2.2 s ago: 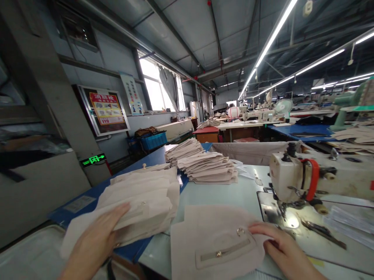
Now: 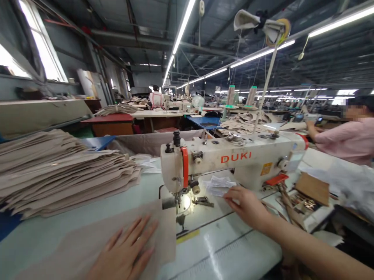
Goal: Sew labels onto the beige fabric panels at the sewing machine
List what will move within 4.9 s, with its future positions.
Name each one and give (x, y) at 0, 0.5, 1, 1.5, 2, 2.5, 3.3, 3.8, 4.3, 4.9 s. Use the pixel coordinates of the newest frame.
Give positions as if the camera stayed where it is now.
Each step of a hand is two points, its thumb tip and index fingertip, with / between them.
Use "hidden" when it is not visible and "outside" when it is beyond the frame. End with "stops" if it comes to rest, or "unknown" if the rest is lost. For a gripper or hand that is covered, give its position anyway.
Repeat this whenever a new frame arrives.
beige fabric panel with zipper: (111, 250) (116, 244) (121, 238) (100, 272) (98, 266) (100, 260) (102, 256) (105, 252) (123, 236) (125, 232)
white label strip: hidden hidden (220, 186) (182, 225) (169, 229) (164, 220) (161, 221) (157, 218) (164, 208) (164, 207)
right hand: (227, 200)/(223, 204) (231, 195)/(230, 200) (233, 188)/(230, 192) (182, 246)/(183, 249) (177, 270)/(170, 261) (172, 273)/(168, 256) (177, 265)/(170, 255) (180, 225)/(178, 226) (185, 216)/(185, 218) (184, 214)/(185, 218)

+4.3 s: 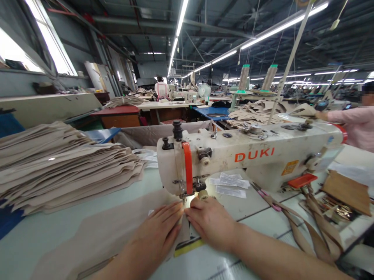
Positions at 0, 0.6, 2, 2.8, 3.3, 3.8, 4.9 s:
beige fabric panel with zipper: (120, 241) (122, 238) hidden outside outside (100, 275) (120, 241)
white label strip: (166, 209) (167, 208) hidden (132, 242) (145, 239) (158, 236) (167, 207)
right hand: (190, 218)/(190, 220) (189, 217)/(190, 220) (189, 234)/(185, 242) (187, 232)/(187, 242) (179, 247)/(171, 246) (181, 239)/(180, 241) (189, 220)/(190, 221)

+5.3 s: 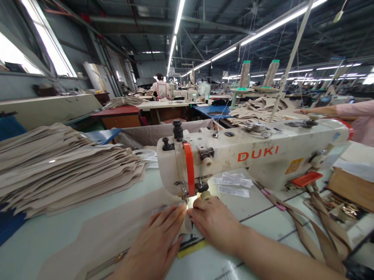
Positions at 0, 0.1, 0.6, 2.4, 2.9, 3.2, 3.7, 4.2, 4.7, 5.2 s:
beige fabric panel with zipper: (124, 241) (122, 242) (123, 234) (58, 166) stops
left hand: (180, 236)/(188, 214) (180, 237)/(188, 214) (177, 224)/(186, 207) outside unknown

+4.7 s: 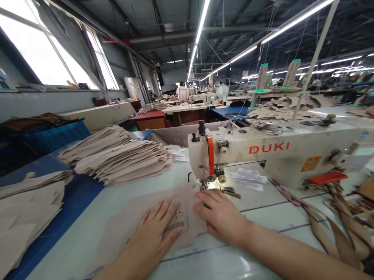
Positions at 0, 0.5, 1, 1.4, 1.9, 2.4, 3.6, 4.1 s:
beige fabric panel with zipper: (153, 229) (143, 221) (160, 208) (157, 209) (146, 223) (148, 222) (157, 209) (157, 209)
white label strip: hidden hidden (247, 180) (246, 181) (202, 211) (193, 202) (194, 193) (193, 194)
left hand: (178, 229)/(179, 205) (187, 216)/(191, 197) (198, 215)/(196, 195) (194, 212)/(198, 194) (196, 218)/(206, 210) (189, 201)/(195, 203) (196, 202)/(205, 204) (195, 202)/(206, 204)
right hand: (201, 223)/(195, 213) (195, 234)/(198, 231) (262, 186)/(259, 189) (264, 187)/(262, 192) (205, 214)/(208, 220) (207, 231)/(202, 229) stops

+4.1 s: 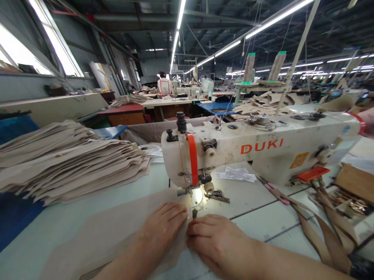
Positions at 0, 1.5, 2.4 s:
beige fabric panel with zipper: (120, 240) (116, 249) (126, 232)
white label strip: (174, 206) (167, 212) (172, 201)
left hand: (176, 218)/(190, 217) (179, 224)/(188, 211) (184, 213)/(192, 202)
right hand: (194, 253)/(188, 250) (193, 217)/(192, 218) (196, 209)/(196, 210)

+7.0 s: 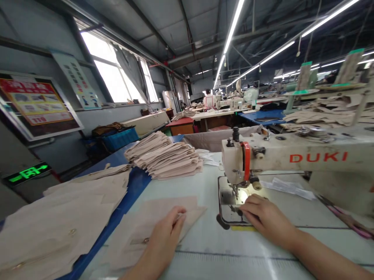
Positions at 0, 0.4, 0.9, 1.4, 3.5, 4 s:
beige fabric panel with zipper: (153, 232) (176, 219) (179, 220) (192, 206) (196, 203) (196, 202)
left hand: (182, 217)/(187, 218) (199, 201)/(200, 210) (216, 229)/(219, 210) (226, 213)/(223, 197) stops
right hand: (243, 210)/(240, 217) (241, 211)/(236, 213) (237, 215)/(233, 218) (280, 195)/(282, 201) unknown

